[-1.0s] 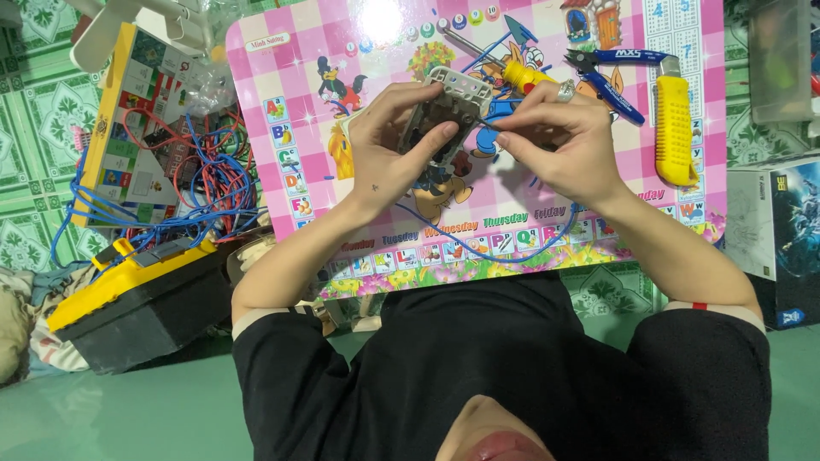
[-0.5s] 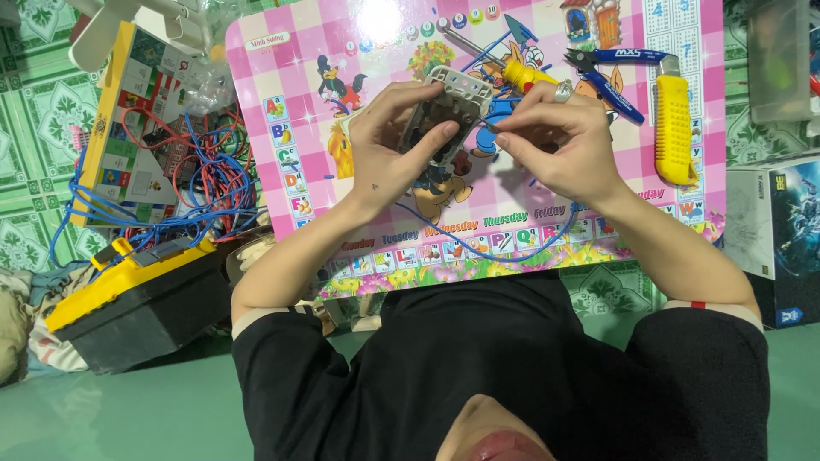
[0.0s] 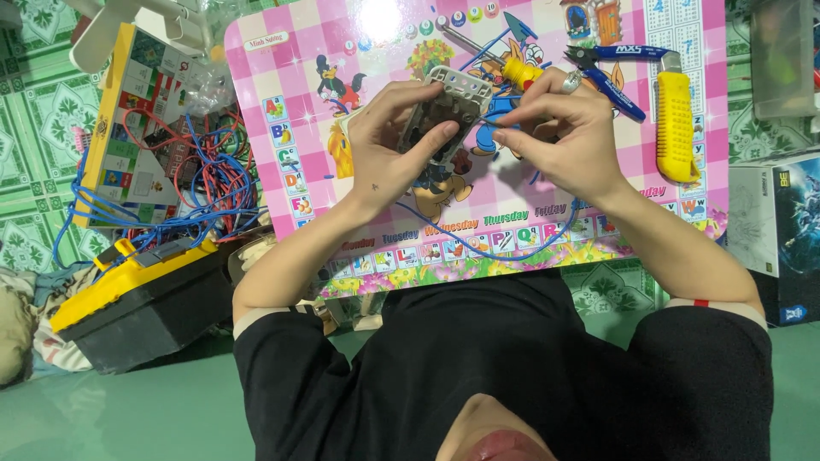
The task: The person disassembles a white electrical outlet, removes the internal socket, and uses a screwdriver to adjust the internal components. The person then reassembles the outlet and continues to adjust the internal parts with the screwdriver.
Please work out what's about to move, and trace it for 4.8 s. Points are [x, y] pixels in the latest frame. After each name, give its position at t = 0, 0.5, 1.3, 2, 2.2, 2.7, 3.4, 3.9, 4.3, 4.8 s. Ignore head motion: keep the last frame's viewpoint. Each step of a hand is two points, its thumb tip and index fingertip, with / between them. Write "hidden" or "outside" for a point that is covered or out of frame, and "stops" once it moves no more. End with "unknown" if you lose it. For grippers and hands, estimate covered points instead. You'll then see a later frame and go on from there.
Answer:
green-handled screwdriver: [538, 132] [537, 136] [540, 138] [532, 145] [531, 151] [524, 156] [528, 149] [519, 161] [508, 155] [504, 154]
left hand: [452, 122]/[439, 91] [451, 123]/[439, 93] [455, 127]/[442, 96] [429, 115]/[418, 63] [435, 122]/[422, 62] [443, 127]/[428, 68] [460, 139]/[440, 79] [453, 140]/[429, 70] [449, 134]/[425, 68] [450, 143]/[432, 80]
right hand: [493, 131]/[498, 120] [496, 131]/[494, 123] [497, 133]/[497, 124] [491, 136]/[497, 127] [497, 138]/[497, 131] [493, 145]/[492, 136] [497, 142]/[481, 145] [500, 143]/[488, 143] [494, 148]/[480, 133] [500, 158]/[471, 154]

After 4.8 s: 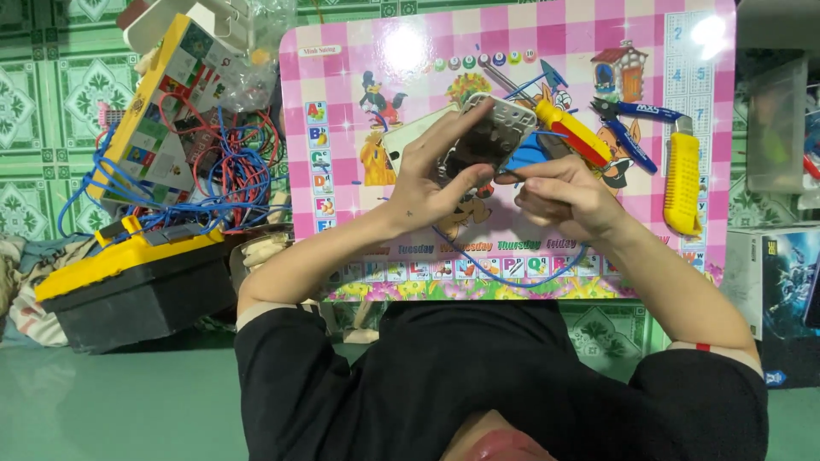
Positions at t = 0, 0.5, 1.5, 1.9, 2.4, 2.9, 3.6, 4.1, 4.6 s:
green-handled screwdriver: [533, 183] [535, 180] [553, 179] [553, 180] [559, 179] [552, 192] [558, 186] stops
left hand: [490, 165]/[485, 106] [490, 158]/[479, 91] [488, 150]/[477, 88] [486, 150]/[478, 89] [474, 140]/[469, 78] [478, 149]/[479, 90] [490, 157]/[489, 97] [497, 161]/[496, 106] [496, 160]/[496, 105]
right hand: [529, 187]/[503, 179] [529, 169]/[513, 156] [522, 171]/[521, 162] [530, 171]/[522, 160] [541, 169]/[535, 160] [527, 181]/[525, 167] [527, 175]/[521, 167] [521, 176]/[522, 170] [516, 176]/[521, 171]

